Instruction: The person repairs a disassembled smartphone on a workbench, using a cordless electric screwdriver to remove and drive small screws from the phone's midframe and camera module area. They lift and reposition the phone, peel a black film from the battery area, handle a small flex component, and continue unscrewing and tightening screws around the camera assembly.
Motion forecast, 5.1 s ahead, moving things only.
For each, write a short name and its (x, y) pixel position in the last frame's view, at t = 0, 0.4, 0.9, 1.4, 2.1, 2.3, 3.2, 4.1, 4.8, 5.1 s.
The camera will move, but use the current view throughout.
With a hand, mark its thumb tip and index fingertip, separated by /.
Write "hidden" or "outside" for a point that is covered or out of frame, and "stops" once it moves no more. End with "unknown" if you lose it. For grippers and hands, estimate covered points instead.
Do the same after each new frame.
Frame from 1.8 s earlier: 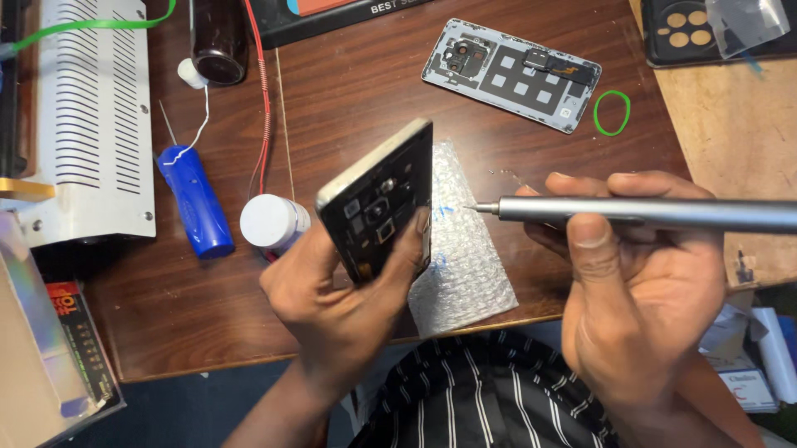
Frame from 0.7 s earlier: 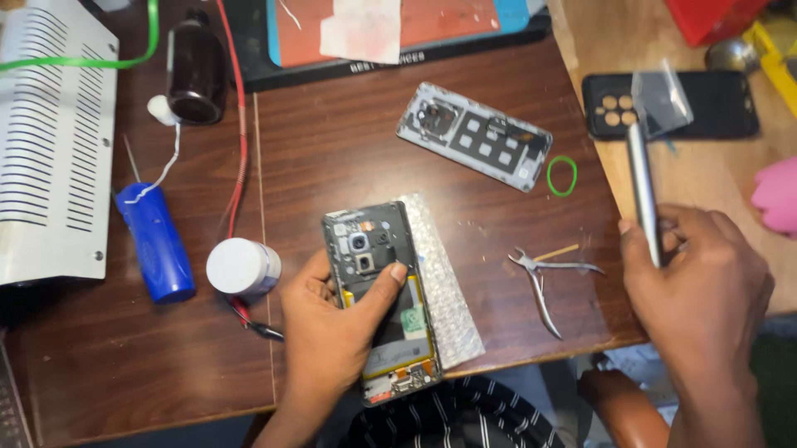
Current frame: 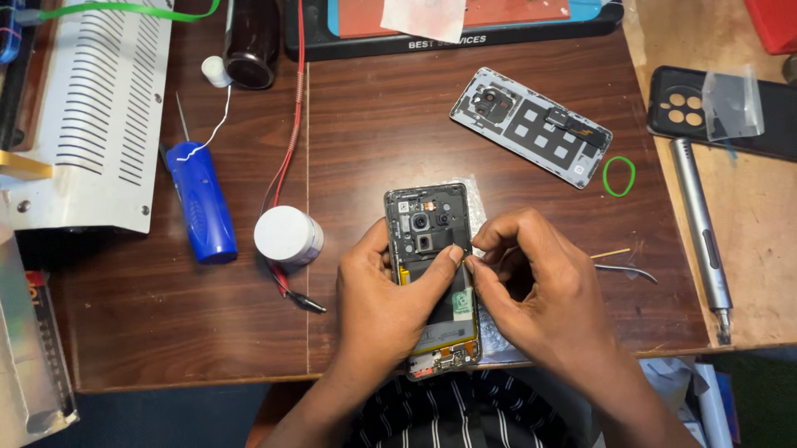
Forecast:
opened smartphone with exposed battery: (433, 279) (435, 279) (433, 281) (433, 280) (434, 263) (438, 279) (448, 277) (448, 290) stops
small black speaker module: (577, 127) (577, 127) (577, 127) (577, 127) (577, 127) (577, 127) (575, 121) (553, 136) (583, 132) (596, 185)
left hand: (453, 252)/(442, 232) (454, 250)/(442, 235) (455, 252)/(444, 232) (457, 252)/(444, 232) (446, 236)/(420, 199) (449, 246)/(386, 180) (440, 234)/(392, 178) (541, 128)/(544, 116) (568, 149)/(567, 100) (573, 201)/(570, 184)
right hand: (475, 263)/(489, 244) (476, 263)/(485, 244) (466, 264)/(473, 228) (481, 253)/(494, 224) (506, 326)/(502, 295) (515, 327)/(509, 301) (582, 120)/(574, 116) (570, 139)/(559, 125) (618, 125)/(598, 108) (646, 189)/(636, 158)

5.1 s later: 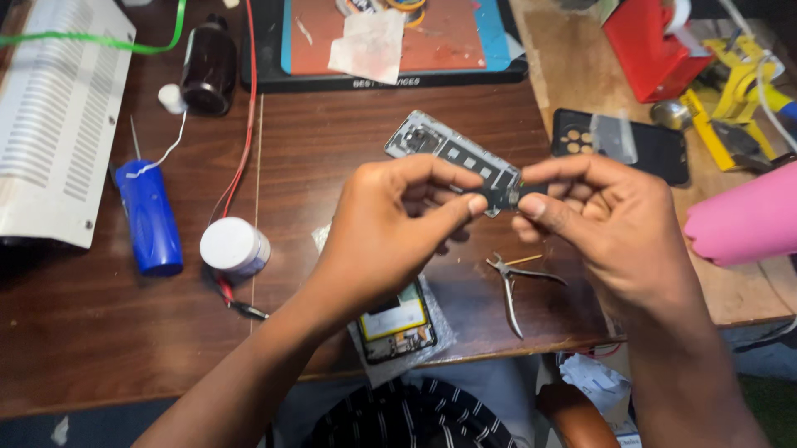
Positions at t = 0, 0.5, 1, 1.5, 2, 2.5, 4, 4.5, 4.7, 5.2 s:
opened smartphone with exposed battery: (396, 317) (396, 317) (396, 317) (370, 280) (372, 279) stops
small black speaker module: (498, 195) (406, 328) (382, 349) (383, 349) (382, 349) (384, 348) (392, 344) (396, 343) stops
left hand: (476, 206)/(476, 194) (382, 327)/(383, 322) (345, 362)/(334, 344) (358, 377)/(342, 341) (363, 376)/(348, 333) (364, 377)/(349, 337) (381, 381)/(376, 348) (376, 369)/(374, 345) (373, 372)/(378, 351) (378, 372)/(388, 342)
right hand: (538, 199)/(530, 176) (458, 337)/(440, 311) (429, 354)/(418, 336) (429, 355)/(421, 337) (432, 352)/(409, 335) (451, 350)/(409, 336) (447, 359)/(404, 349) (433, 358)/(431, 337) (428, 362)/(427, 338) (423, 363)/(417, 338)

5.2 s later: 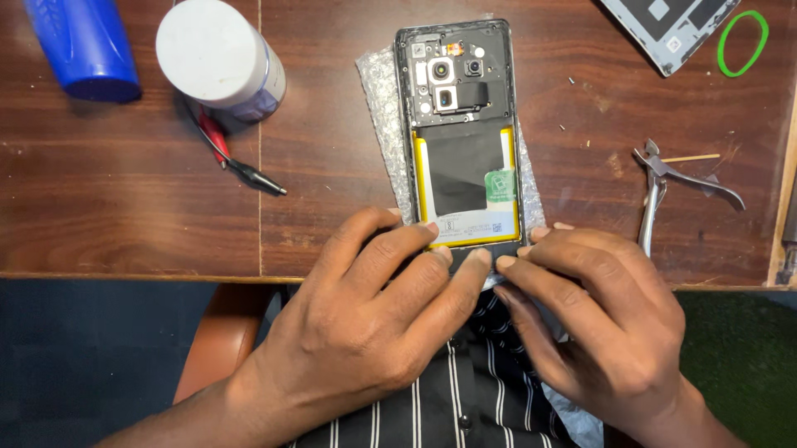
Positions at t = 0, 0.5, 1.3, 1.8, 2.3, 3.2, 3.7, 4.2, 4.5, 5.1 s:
opened smartphone with exposed battery: (461, 147) (460, 148) (464, 144) (463, 138) (465, 135) (462, 130) (463, 138) (455, 149) (464, 145) (502, 147)
silver electric screwdriver: (791, 212) (791, 212) (791, 212) outside outside (608, 237) (718, 218) (583, 233) (611, 211) (672, 235)
small black speaker module: (486, 255) (485, 258) (496, 251) (502, 246) (494, 247) (480, 249) (478, 249) (472, 251) (467, 256) (485, 280)
left hand: (449, 297)/(472, 259) (453, 297)/(470, 253) (448, 284)/(480, 239) (472, 278)/(481, 234) (475, 274)/(503, 231) (481, 274)/(515, 234) (475, 286)/(498, 252) (456, 267)/(401, 190) (452, 272)/(400, 185) (466, 284)/(405, 165)
right hand: (504, 285)/(512, 257) (505, 277)/(521, 243) (664, 225)/(677, 234) (783, 163)/outside outside (565, 316)/(535, 266) (635, 300)/(611, 253) (532, 277)/(534, 229) (527, 289)/(533, 241) (540, 305)/(534, 254)

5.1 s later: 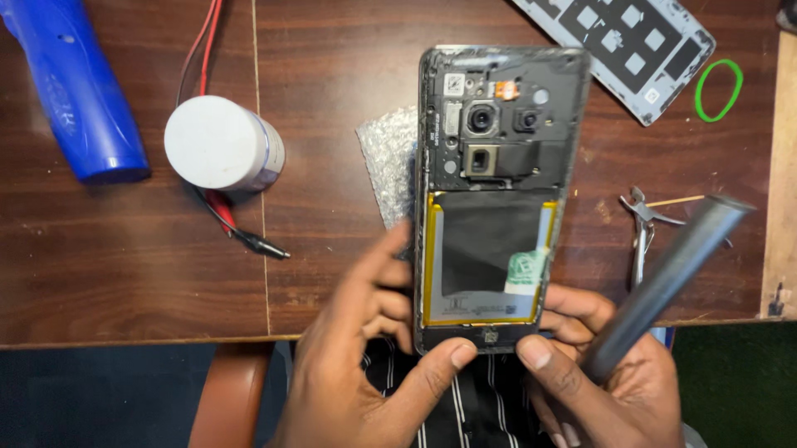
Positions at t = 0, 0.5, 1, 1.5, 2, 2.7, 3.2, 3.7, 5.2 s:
opened smartphone with exposed battery: (492, 205) (521, 261) (549, 279) (519, 251) (550, 278) (509, 265) (557, 289) (574, 285) (542, 256)
silver electric screwdriver: (658, 292) (713, 330) (702, 338) (680, 309) (682, 330) (699, 340) (709, 388) (705, 398) (709, 378)
small black speaker module: (483, 336) (512, 371) (523, 384) (520, 387) (520, 395) (526, 403) (511, 415) (506, 415) (517, 408)
left hand: (464, 344)/(401, 227) (489, 382)/(493, 327) (493, 399)/(502, 338) (494, 399)/(507, 354) (492, 404)/(510, 369) (512, 411)/(510, 326) (532, 421)/(514, 324) (541, 427)/(516, 311) (553, 407)/(535, 307)
right hand: (538, 349)/(531, 296) (563, 373)/(564, 332) (562, 373)/(569, 340) (560, 379)/(572, 337) (560, 382)/(588, 350) (573, 391)/(585, 346) (586, 407)/(605, 371) (586, 410)/(603, 384) (591, 397)/(604, 361)

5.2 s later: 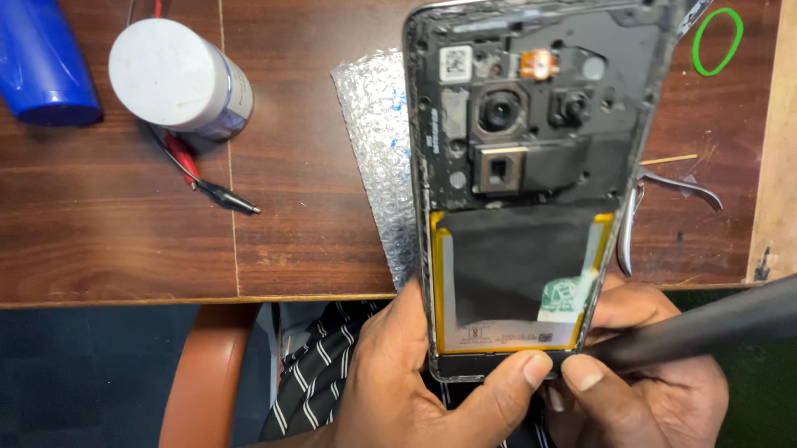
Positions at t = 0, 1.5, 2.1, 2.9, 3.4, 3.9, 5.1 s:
opened smartphone with exposed battery: (528, 205) (417, 157) (427, 159) (434, 161) stops
silver electric screwdriver: (697, 330) outside outside outside (774, 113) (712, 152) (709, 187)
small black speaker module: (498, 366) (446, 264) (460, 254) (484, 262) stops
left hand: (535, 361)/(519, 262) (435, 281)/(418, 179) (440, 280)/(339, 139) (403, 229)/(366, 156) (426, 207)/(414, 169) (489, 226)/(477, 210) (474, 229)/(464, 219)
right hand: (574, 358)/(589, 322) (786, 222)/(780, 149) (739, 81)/outside (689, 69)/(775, 18) (747, 118)/outside (709, 169)/(719, 114) (691, 189)/(758, 135)

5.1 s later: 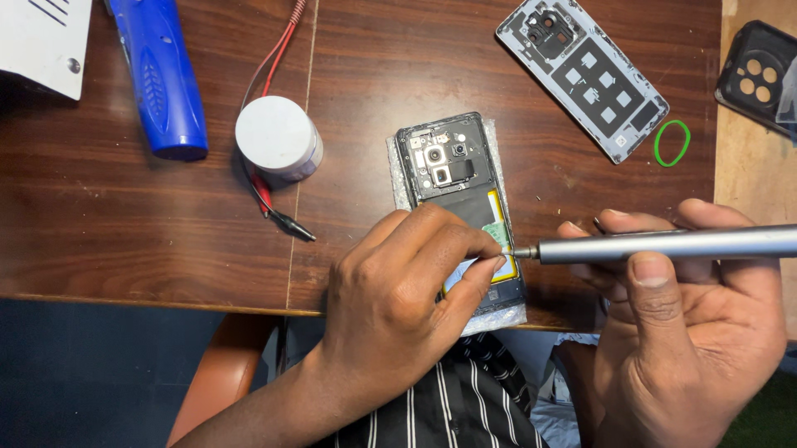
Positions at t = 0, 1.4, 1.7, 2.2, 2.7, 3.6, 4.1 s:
silver electric screwdriver: (660, 246) (657, 266) (656, 256) (655, 263) (643, 210) (549, 65) (535, 59)
left hand: (491, 264)/(485, 255) (485, 269)/(476, 268) (484, 267)/(475, 269) (484, 270)/(473, 266) (457, 263)/(440, 220) (462, 256)/(432, 179) (460, 255)/(431, 180)
right hand: (647, 246)/(690, 213) (612, 253)/(676, 228) (617, 261)/(691, 203) (589, 256)/(667, 208) (607, 213)/(669, 182) (486, 104)/(523, 48) (470, 107)/(505, 49)

